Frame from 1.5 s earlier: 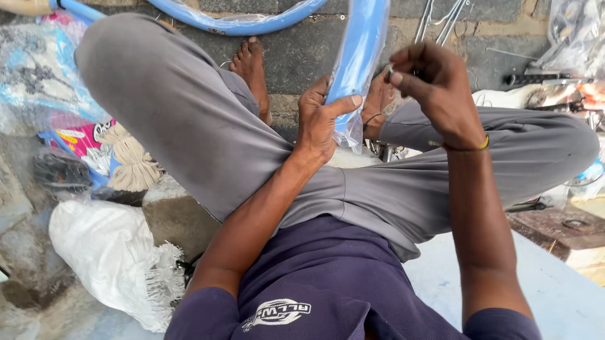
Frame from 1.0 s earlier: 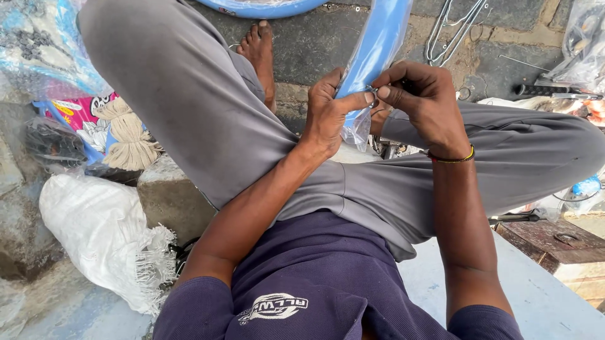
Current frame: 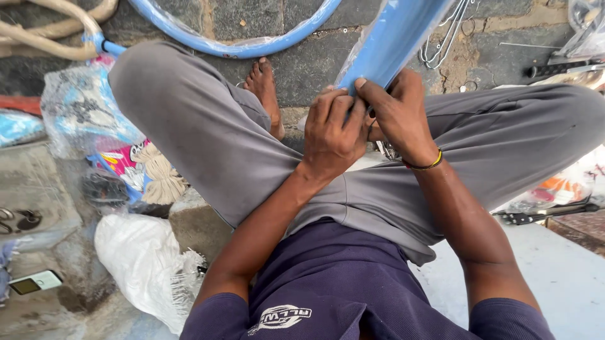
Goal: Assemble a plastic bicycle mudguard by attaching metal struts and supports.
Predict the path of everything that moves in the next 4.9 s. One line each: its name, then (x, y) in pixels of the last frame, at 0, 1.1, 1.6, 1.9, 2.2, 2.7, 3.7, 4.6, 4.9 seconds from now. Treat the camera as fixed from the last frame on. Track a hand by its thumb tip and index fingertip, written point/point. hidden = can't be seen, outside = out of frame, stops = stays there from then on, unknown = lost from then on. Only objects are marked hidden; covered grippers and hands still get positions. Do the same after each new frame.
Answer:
blue plastic-wrapped mudguard: (397, 42) outside outside outside outside (351, 5) (339, 56) (286, 103) (286, 76)
U-shaped metal wire strut: hidden hidden (428, 5) outside outside (383, 96) (498, 122) (396, 155) (364, 91)
small metal bolt: hidden hidden outside hidden hidden hidden (329, 123) (276, 167) (278, 136)
left hand: (364, 119)/(362, 96) outside (288, 8)/outside outside (308, 6)/(309, 5) (349, 53)/(345, 32) (343, 130)/(333, 109) (280, 172)/(279, 158) (285, 141)/(283, 128)
right hand: (360, 82)/(360, 91) outside (401, 58)/(406, 48) (415, 38)/(418, 33) outside (378, 160)/(384, 151) (439, 133)/(465, 90) (314, 199)/(299, 152) (376, 86)/(375, 71)

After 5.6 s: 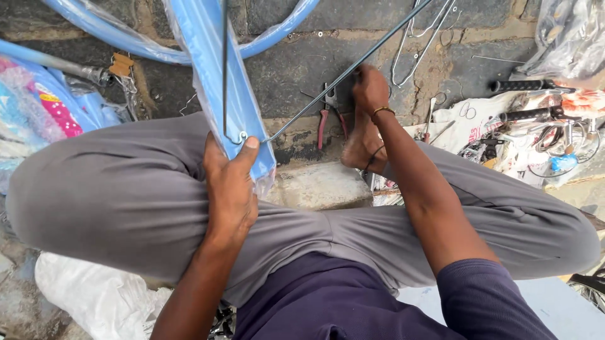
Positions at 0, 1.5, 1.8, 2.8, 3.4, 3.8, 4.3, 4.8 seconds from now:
blue plastic-wrapped mudguard: (217, 76) (328, 201) (327, 205) (331, 198) (328, 197) (330, 196) (330, 195) (326, 199)
U-shaped metal wire strut: (288, 76) (405, 295) (400, 295) (401, 277) (398, 271) (396, 268) (382, 248) (358, 240)
small metal bolt: (243, 136) hidden hidden (293, 265) hidden hidden hidden hidden
left hand: (256, 141)/(242, 121) (302, 280)/(299, 258) (301, 282)/(300, 255) stops
right hand: (363, 78)/(361, 71) (309, 285)/(296, 274) (307, 287)/(291, 277) (317, 270)/(296, 263) (306, 284)/(289, 271) (311, 280)/(291, 268) (299, 279)/(296, 264) (305, 286)/(294, 276)

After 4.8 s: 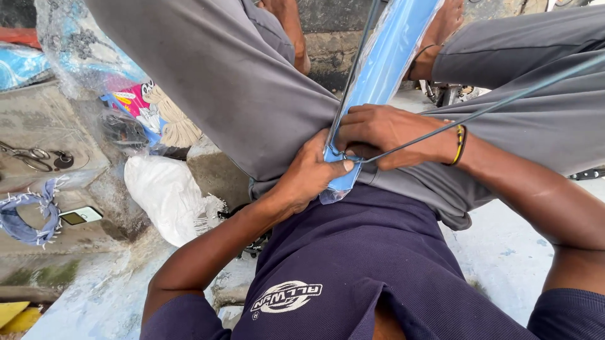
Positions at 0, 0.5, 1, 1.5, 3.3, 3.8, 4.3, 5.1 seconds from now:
blue plastic-wrapped mudguard: (380, 71) (376, 69) (378, 70) (378, 63) (352, 7) outside outside (370, 49)
U-shaped metal wire strut: (416, 94) (406, 89) (414, 91) (369, 45) outside outside outside outside
left hand: (350, 166)/(351, 139) (348, 167)/(349, 142) (347, 167)/(347, 142) (370, 141)/(359, 119) (364, 114)/(366, 92) (365, 87)/(366, 64) (363, 76)/(356, 62) (371, 71)/(362, 28)
right hand: (355, 161)/(343, 150) (367, 164)/(338, 142) (370, 166)/(342, 149) (434, 100)/(387, 111) outside (409, 11)/outside outside (476, 143)/(477, 144)

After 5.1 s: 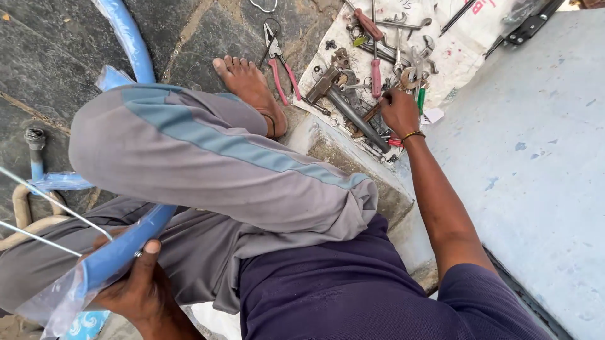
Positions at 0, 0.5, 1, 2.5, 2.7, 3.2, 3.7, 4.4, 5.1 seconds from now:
blue plastic-wrapped mudguard: (140, 236) (143, 159) (157, 212) (174, 228) (178, 223) (172, 220) (141, 203) (97, 196) (73, 215)
U-shaped metal wire strut: (43, 222) (62, 216) (165, 204) (186, 214) (192, 206) (186, 207) (109, 231) (53, 229) (49, 233)
small silver spanner: hidden hidden (234, 184) (232, 276) (231, 277) (223, 290) (186, 268) (107, 241) (117, 254)
pink-handled screwdriver: (375, 61) hidden hidden hidden hidden hidden hidden hidden (244, 255)
left hand: (156, 241)/(119, 239) (220, 232)/(207, 231) (252, 264)/(233, 261) (256, 268)/(231, 253) (261, 265)/(241, 252) (264, 273)/(249, 258) (211, 248)/(194, 253) (163, 212)/(140, 211) (145, 225)/(131, 227)
right hand: (380, 99)/(385, 97) (355, 77)/(353, 60) (225, 187)/(226, 135) (264, 279)/(244, 273) (262, 280)/(237, 270) (241, 318)/(235, 292) (434, 6)/(439, 16) (422, 84)/(431, 76) (318, 272)/(298, 264)

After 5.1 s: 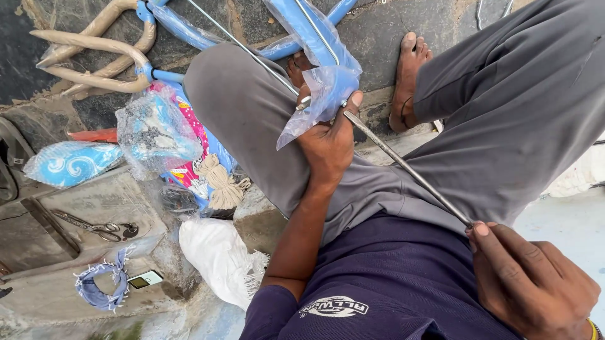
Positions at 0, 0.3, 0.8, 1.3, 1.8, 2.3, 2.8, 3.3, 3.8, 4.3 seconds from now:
blue plastic-wrapped mudguard: (314, 38) (312, 40) (322, 45) (326, 46) (319, 48) (322, 55) (319, 57) (328, 63) (329, 58) (313, 66)
U-shaped metal wire strut: (279, 36) (276, 39) (294, 43) (297, 44) (293, 43) (304, 50) (289, 50) (304, 51) (283, 54) (282, 54)
small silver spanner: (303, 103) (301, 108) (315, 103) (321, 105) (323, 101) (325, 88) (303, 88) (301, 85) (329, 76) (289, 70)
pink-handled screwdriver: (425, 184) (424, 186) (430, 188) (434, 193) (429, 196) (431, 198) (420, 190) (407, 188) (412, 190) (404, 188)
small metal bolt: hidden (341, 103) (346, 103) (351, 102) hidden hidden hidden hidden hidden (324, 96)
left hand: (358, 96)/(341, 89) (354, 95)/(337, 84) (360, 94)/(346, 103) (365, 95)/(352, 102) (360, 95)/(341, 103) (356, 95)/(340, 102) (348, 98)/(328, 91) (345, 94)/(339, 91) (337, 88)/(331, 93) (324, 107)/(320, 115)
right hand: (477, 243)/(480, 223) (473, 245)/(476, 226) (475, 240)/(487, 219) (464, 246)/(475, 242) (457, 260)/(458, 241) (485, 255)/(479, 241) (452, 254)/(464, 230) (436, 239)/(454, 227) (451, 255)/(456, 237) (430, 251)/(450, 223)

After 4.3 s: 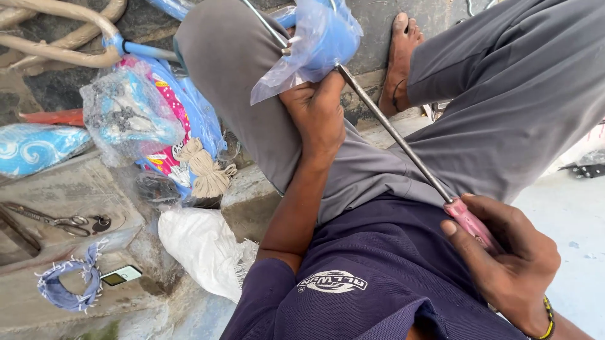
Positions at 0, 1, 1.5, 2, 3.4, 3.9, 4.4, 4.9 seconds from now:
blue plastic-wrapped mudguard: (323, 33) outside outside outside outside stops
U-shaped metal wire strut: (293, 17) outside outside outside hidden hidden hidden outside
small silver spanner: (289, 44) outside outside stops
long blue plastic-wrapped mudguard: (284, 17) (284, 17) (284, 17) (284, 17) (284, 17) outside outside (298, 7)
left hand: (336, 77)/(333, 85) outside outside outside outside outside outside outside
right hand: (447, 225)/(467, 195) (509, 127)/(500, 120) (525, 80)/(515, 76) (567, 71)/(555, 70) (497, 85)/(495, 84) (512, 75)/(513, 76) (451, 49)/(455, 52) outside

